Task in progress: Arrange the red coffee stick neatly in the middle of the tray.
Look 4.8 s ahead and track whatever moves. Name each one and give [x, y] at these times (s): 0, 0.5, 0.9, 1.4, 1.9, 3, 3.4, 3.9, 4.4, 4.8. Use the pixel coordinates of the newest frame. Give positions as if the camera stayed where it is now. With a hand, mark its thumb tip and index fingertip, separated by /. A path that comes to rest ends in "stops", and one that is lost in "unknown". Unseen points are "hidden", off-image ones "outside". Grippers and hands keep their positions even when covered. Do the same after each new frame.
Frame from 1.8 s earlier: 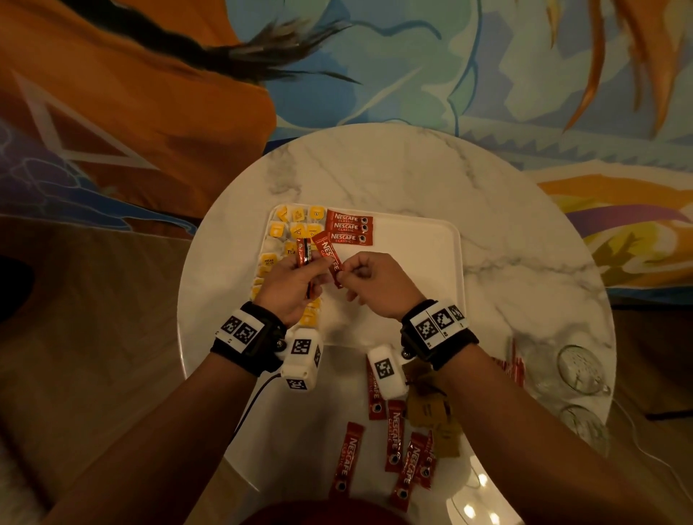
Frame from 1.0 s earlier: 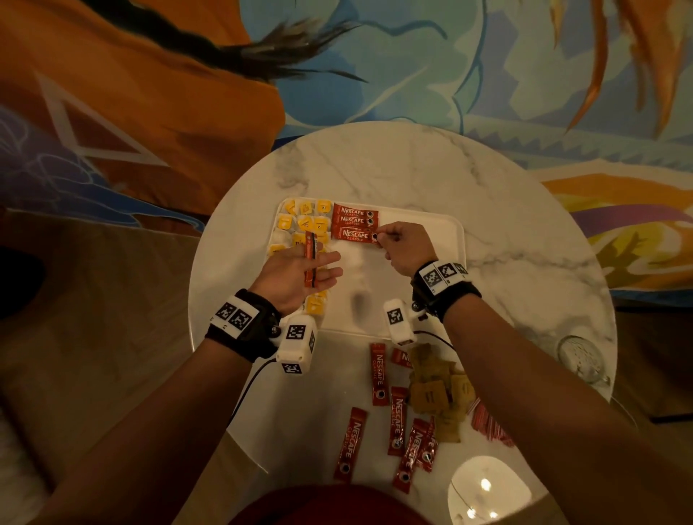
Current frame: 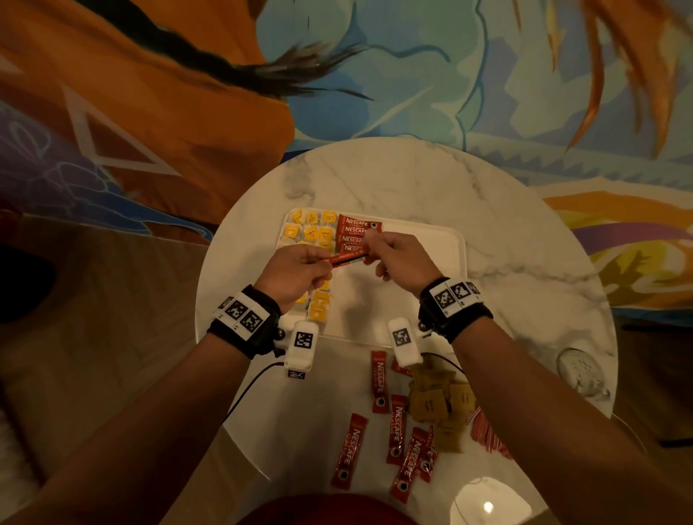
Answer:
red Nescafe coffee stick: [346, 258] [351, 264] [355, 292] [351, 270] [357, 262] stops
red Nescafe coffee stick: [400, 367] hidden hidden hidden hidden hidden [401, 371] [399, 367] [390, 367] [381, 372]
left hand: [328, 268]/[330, 258] [333, 267]/[334, 257] [352, 299]/[354, 292] [337, 269]/[338, 271] [342, 259]/[332, 260] [369, 402]/[328, 395] [358, 434]/[337, 422] [365, 383]/[363, 393] [394, 373]/[391, 370] [388, 393]/[377, 385]
right hand: [369, 232]/[363, 252] [375, 261]/[371, 254] [366, 269]/[359, 261] [376, 273]/[368, 274] [376, 263]/[378, 263] [387, 355]/[389, 351] [404, 370]/[407, 364] [405, 365]/[404, 363] [402, 367]/[398, 370] [411, 437]/[396, 432]

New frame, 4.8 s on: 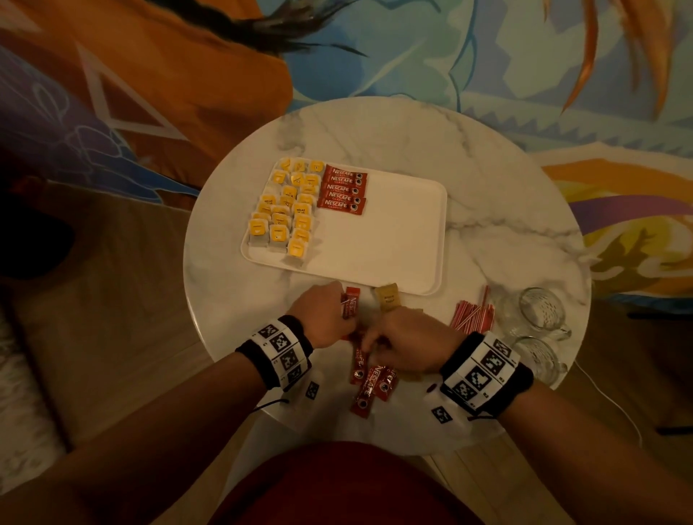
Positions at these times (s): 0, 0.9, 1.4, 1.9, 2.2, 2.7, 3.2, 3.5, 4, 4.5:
red Nescafe coffee stick: [387, 382] [387, 382] [366, 368] [345, 353] [335, 321] [339, 285] [317, 260] [309, 241] [303, 238] [335, 211]
red Nescafe coffee stick: [368, 389] [368, 387] [341, 376] [304, 359] [304, 359] [304, 316] [266, 256] [257, 245] [256, 231] [263, 230]
red Nescafe coffee stick: [358, 363] [352, 354] [335, 314] [323, 285] [300, 316] hidden hidden hidden hidden hidden
left hand: [356, 322]/[346, 314] [357, 344]/[346, 339] [347, 314]/[333, 325] [336, 296]/[322, 302] [316, 343]/[309, 334] [306, 329]/[293, 331] [282, 266]/[280, 266] [288, 243]/[294, 231] [282, 230]/[280, 225] [282, 214]/[283, 213]
right hand: [371, 357]/[358, 352] [381, 371]/[361, 363] [360, 368]/[355, 367] [350, 360]/[346, 355] [335, 329]/[338, 328] [336, 278]/[336, 288] [315, 258]/[312, 265] [307, 242]/[306, 242] [321, 239]/[317, 236] [358, 212]/[352, 215]

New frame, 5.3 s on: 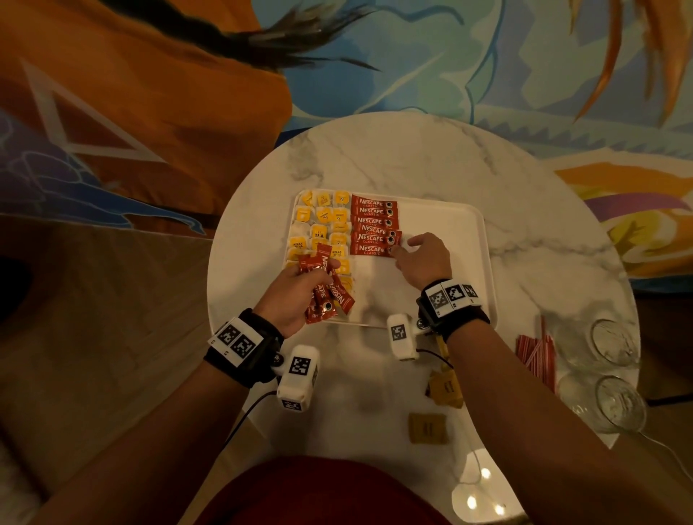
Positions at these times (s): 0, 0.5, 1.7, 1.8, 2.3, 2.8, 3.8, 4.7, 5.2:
red Nescafe coffee stick: [337, 290] [349, 274] [371, 272] [367, 273] [385, 258] [371, 259] [378, 258] stops
red Nescafe coffee stick: [321, 284] [321, 276] [336, 271] [332, 270] [332, 283] [342, 281] [360, 292] [361, 278] [376, 274]
left hand: [331, 279]/[340, 267] [339, 268]/[338, 262] [359, 275]/[355, 274] [353, 274]/[349, 272] [342, 280]/[349, 269] [341, 279]/[348, 275] [366, 289]/[364, 269] [344, 271]/[348, 264] [331, 286]/[347, 269]
right hand: [393, 243]/[408, 242] [365, 270]/[362, 275] [376, 269]/[375, 260] [382, 263]/[374, 265] [404, 255]/[403, 257] [384, 252]/[397, 254] [363, 266]/[365, 256] [387, 279]/[380, 278] [403, 271]/[399, 272]

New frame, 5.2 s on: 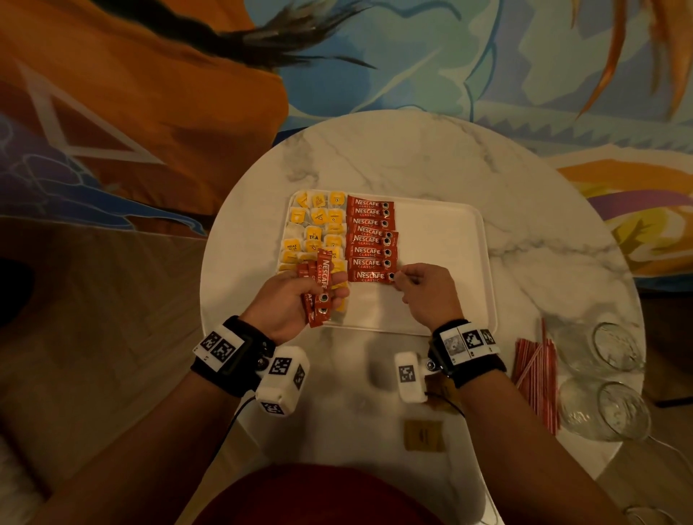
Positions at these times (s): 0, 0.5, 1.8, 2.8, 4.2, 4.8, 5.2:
red Nescafe coffee stick: [324, 285] [337, 277] [375, 283] [369, 283] stops
red Nescafe coffee stick: [311, 292] [320, 300] [310, 297] [339, 294] [357, 285] [373, 290] [373, 291]
red Nescafe coffee stick: hidden [306, 306] [300, 310] [311, 311] [309, 312] [326, 314] [336, 302]
left hand: [324, 290]/[340, 272] [337, 290]/[343, 284] [328, 278]/[334, 281] [340, 293]/[345, 295] [335, 295]/[339, 297] [334, 312]/[345, 290] [336, 297]/[345, 303]
right hand: [399, 273]/[395, 274] [397, 267]/[402, 265] [402, 281]/[400, 279] [372, 274]/[371, 278] [386, 282]/[384, 276] [396, 286]/[396, 285] [396, 277]/[399, 276]

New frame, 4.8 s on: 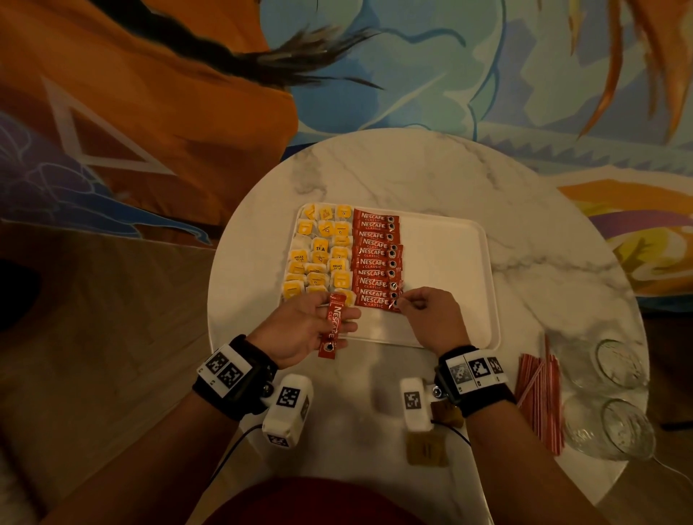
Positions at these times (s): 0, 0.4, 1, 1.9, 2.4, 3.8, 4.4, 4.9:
red Nescafe coffee stick: [332, 324] [343, 312] [353, 318] [382, 320] [373, 315] [375, 326] stops
left hand: [340, 322]/[350, 301] [342, 308]/[350, 314] [353, 316]/[357, 316] [344, 320]/[349, 322] [343, 321]/[347, 326] [332, 319]/[338, 322] [338, 325]/[340, 321] [400, 365]/[400, 352]
right hand: [400, 299]/[400, 297] [400, 290]/[404, 289] [360, 303]/[359, 300] [406, 319]/[406, 314] [395, 307]/[400, 300] [379, 285]/[377, 266] [368, 310]/[363, 293] [456, 338]/[449, 321]

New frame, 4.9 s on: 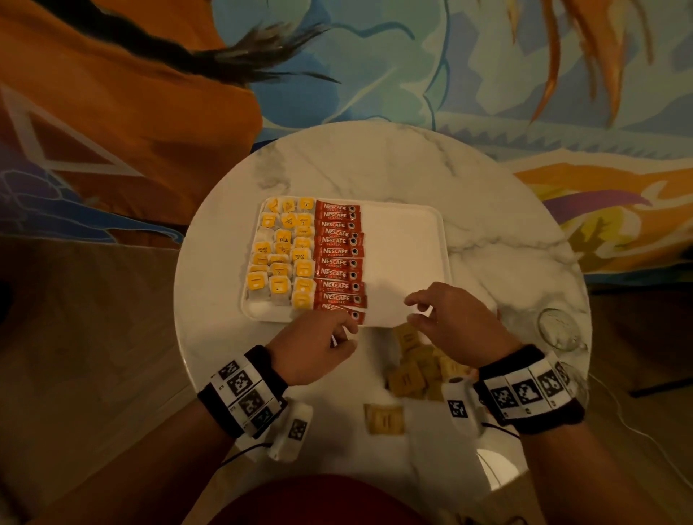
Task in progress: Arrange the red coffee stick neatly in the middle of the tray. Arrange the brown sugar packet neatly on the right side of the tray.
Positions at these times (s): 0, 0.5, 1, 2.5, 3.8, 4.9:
bunch of brown sugar packets: [423, 370] [424, 369] [417, 359] [379, 321] [350, 309] [335, 270]
brown sugar packet: hidden hidden hidden hidden [367, 285] [371, 215]
left hand: [356, 343]/[357, 331] [426, 397]/[427, 354] [424, 374]/[419, 372] [379, 313]/[387, 306] [355, 285]/[357, 286] [325, 253]/[335, 254]
right hand: [408, 315]/[403, 300] [442, 384]/[437, 347] [433, 371]/[431, 361] [404, 311]/[403, 306] [374, 291]/[368, 296] [377, 210]/[385, 220]

